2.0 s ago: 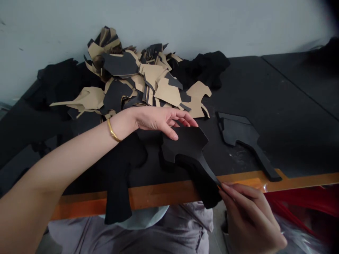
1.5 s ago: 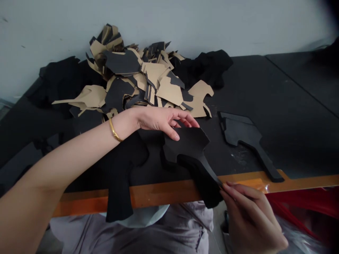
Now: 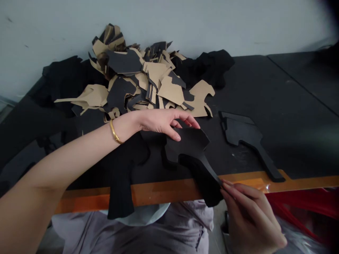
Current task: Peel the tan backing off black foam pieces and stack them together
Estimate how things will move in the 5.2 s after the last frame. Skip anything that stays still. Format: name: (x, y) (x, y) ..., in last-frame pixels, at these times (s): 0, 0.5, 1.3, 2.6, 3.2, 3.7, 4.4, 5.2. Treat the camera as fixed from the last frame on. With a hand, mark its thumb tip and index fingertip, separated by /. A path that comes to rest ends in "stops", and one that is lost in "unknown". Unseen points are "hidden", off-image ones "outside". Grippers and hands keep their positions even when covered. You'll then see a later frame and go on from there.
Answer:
black foam piece: (189, 145) (188, 145) (187, 145) (187, 145) (186, 146) (187, 146) (183, 146) (178, 138)
left hand: (180, 141)/(198, 131) (181, 140)/(196, 130) (183, 139)/(193, 130) (185, 139)/(193, 131) (187, 137)/(196, 132) (182, 141)/(193, 132) (178, 134)/(195, 126) (171, 114)/(174, 114)
right hand: (223, 187)/(222, 187) (222, 190)/(220, 188) (227, 200)/(218, 191) (221, 192)/(211, 179) (234, 201)/(226, 187) (222, 193)/(213, 184) (166, 171)/(177, 140) (172, 146)/(171, 129)

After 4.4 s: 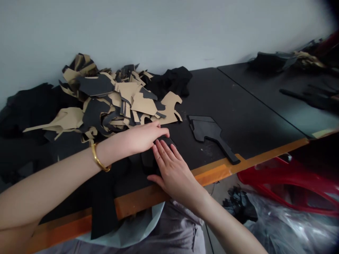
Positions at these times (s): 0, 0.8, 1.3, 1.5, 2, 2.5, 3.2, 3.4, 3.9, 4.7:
black foam piece: (159, 151) (155, 143) (157, 146) (161, 144) (205, 128) stops
black foam piece: hidden hidden hidden (107, 104) (134, 129) (118, 224) outside outside outside outside
left hand: (152, 141)/(166, 132) (144, 125)/(148, 124) unknown
right hand: (147, 177)/(153, 147) (148, 153)/(146, 139) (160, 152)/(161, 136) (156, 149)/(158, 137) (208, 121)/(210, 107) (124, 215)/(131, 209) outside outside/(107, 251) (108, 248)/(112, 244) (109, 252)/(115, 250)

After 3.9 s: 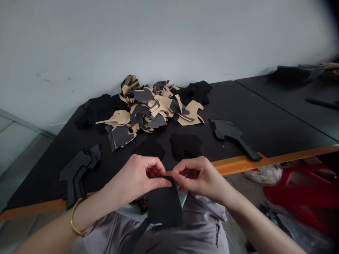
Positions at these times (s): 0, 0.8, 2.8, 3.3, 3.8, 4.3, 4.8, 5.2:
black foam piece: (164, 202) (163, 197) (156, 145) (196, 139) (190, 138) (188, 139) stops
left hand: (172, 186)/(164, 182) (172, 186)/(172, 175) (139, 137)/(136, 133) (181, 131)/(176, 129) (180, 133)/(176, 130) (179, 134)/(175, 132) stops
right hand: (172, 180)/(171, 182) (171, 184)/(174, 185) (174, 213)/(166, 203) (224, 175)/(224, 168) (211, 167)/(209, 161) (209, 166)/(206, 161) stops

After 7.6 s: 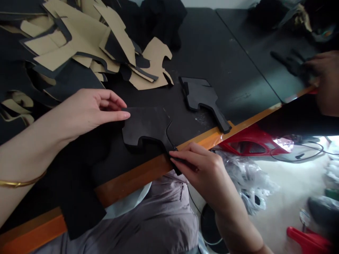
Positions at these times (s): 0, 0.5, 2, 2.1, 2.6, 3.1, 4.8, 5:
black foam piece: (148, 126) (149, 125) (147, 123) (147, 124) (144, 118) (148, 118) (242, 118) (230, 131)
left hand: (131, 116)/(127, 110) (131, 116)/(127, 110) (128, 112)/(124, 109) (125, 110)/(123, 103) (144, 134)/(132, 105) (107, 12)/(129, 26) unknown
right hand: (177, 158)/(169, 155) (182, 177)/(174, 158) (137, 164)/(125, 134) (137, 165)/(125, 132) (138, 144)/(143, 106) (171, 138)/(164, 120) (333, 211)/(269, 144) (331, 233)/(266, 158)

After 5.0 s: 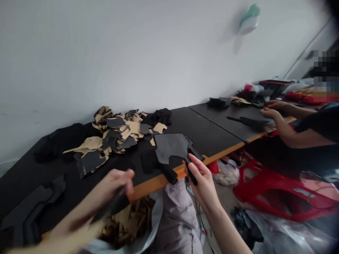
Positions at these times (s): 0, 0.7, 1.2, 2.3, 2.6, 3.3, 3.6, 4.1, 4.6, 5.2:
black foam piece: (172, 147) (163, 158) (183, 134) (182, 142) stops
black foam piece: (109, 210) (148, 187) (121, 184) (145, 185) (146, 182) (128, 206) (135, 204) (136, 194) (108, 183) (114, 208)
tan backing paper: hidden hidden hidden hidden hidden hidden hidden (162, 175) (144, 222) hidden
left hand: (133, 172)/(132, 190) (150, 160)/(151, 170) (130, 153)/(134, 155) (149, 164)/(149, 169) (147, 172)/(143, 168) (140, 189)/(139, 189) (134, 195)/(137, 200) (117, 211)/(116, 216) (84, 180)/(87, 183) (106, 191)/(96, 202)
right hand: (189, 162)/(187, 155) (165, 175)/(167, 171) (187, 149)/(191, 143) (166, 165)/(161, 155) (152, 183)/(151, 183) (139, 188)/(138, 194) (137, 187)/(142, 192) (170, 163)/(172, 166) (152, 210)/(152, 212) (127, 200)/(126, 203)

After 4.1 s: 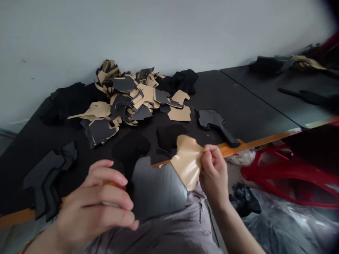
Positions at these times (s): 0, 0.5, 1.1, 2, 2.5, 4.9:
black foam piece: (157, 189) (117, 177) (129, 207) (122, 198) (122, 192) hidden
tan backing paper: (188, 161) (159, 195) hidden hidden hidden hidden
left hand: (133, 208)/(133, 223) (75, 175)/(84, 175) (116, 189)/(101, 203) (91, 186)/(82, 198) (100, 168)/(85, 181) unknown
right hand: (202, 148)/(202, 151) (167, 186)/(167, 188) (145, 191)/(144, 194) (151, 194)/(155, 202) (154, 191)/(156, 201) (136, 191)/(134, 188)

